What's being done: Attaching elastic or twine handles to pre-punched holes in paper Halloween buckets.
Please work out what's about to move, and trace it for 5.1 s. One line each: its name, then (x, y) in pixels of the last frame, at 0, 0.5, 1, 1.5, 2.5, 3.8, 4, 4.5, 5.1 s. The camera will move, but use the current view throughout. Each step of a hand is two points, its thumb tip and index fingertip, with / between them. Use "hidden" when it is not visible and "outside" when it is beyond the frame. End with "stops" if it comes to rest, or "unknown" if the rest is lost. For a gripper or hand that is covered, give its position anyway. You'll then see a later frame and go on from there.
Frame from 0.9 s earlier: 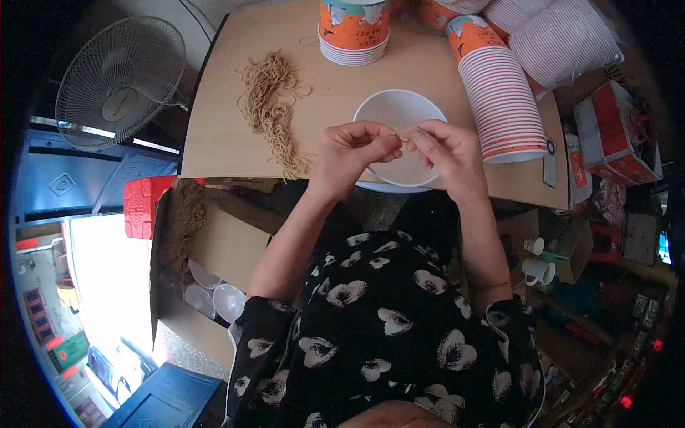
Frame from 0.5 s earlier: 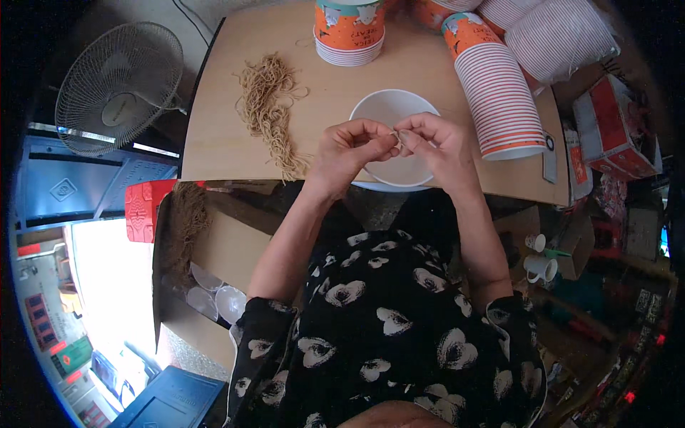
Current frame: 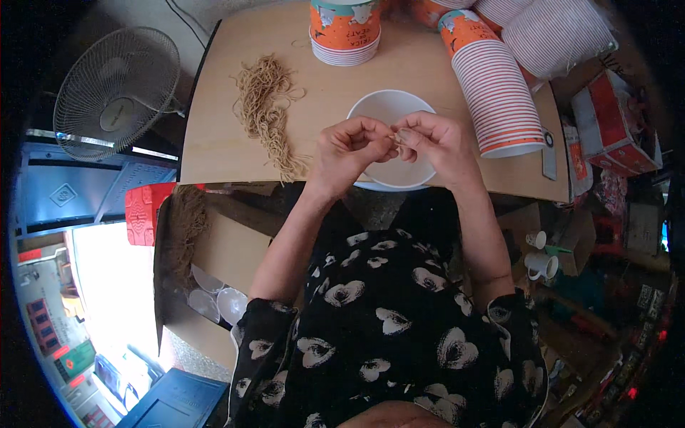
orange Halloween paper bucket: (392, 138) (392, 138) (396, 145) (400, 145) (412, 145) (410, 143) (414, 142) (424, 141) (432, 156)
tan twine handle: (396, 137) (393, 144) (395, 140) (396, 137) (409, 124) (409, 123) (417, 123) (449, 118) (457, 132)
left hand: (388, 141)/(389, 136) (390, 149)/(387, 144) (388, 146)/(385, 142) (384, 144)/(386, 126) (400, 133)/(402, 121) (379, 135)/(379, 127) (363, 136)/(365, 129) (368, 149)/(392, 131) (371, 166)/(390, 155)
right hand: (402, 131)/(394, 131) (400, 144)/(398, 146) (401, 140)/(398, 140) (405, 134)/(404, 140) (417, 124)/(410, 115) (437, 121)/(437, 123) (485, 117)/(477, 116) (505, 122)/(499, 130) (509, 126)/(503, 135)

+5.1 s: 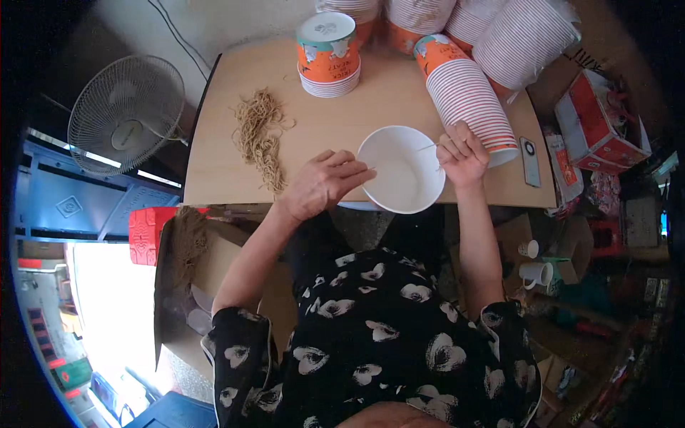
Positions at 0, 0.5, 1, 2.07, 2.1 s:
orange Halloween paper bucket: (401, 169) (397, 140) (351, 22) (321, 49) (327, 47)
tan twine handle: (427, 148) (423, 90) hidden hidden hidden
left hand: (351, 185)/(368, 174) (345, 153)/(351, 139) (297, 17)/(301, 9) (296, 89)/(292, 86) (304, 91)/(300, 86)
right hand: (473, 135)/(471, 145) (457, 60)/(457, 73) outside (321, 50)/(338, 15) (322, 49)/(340, 15)

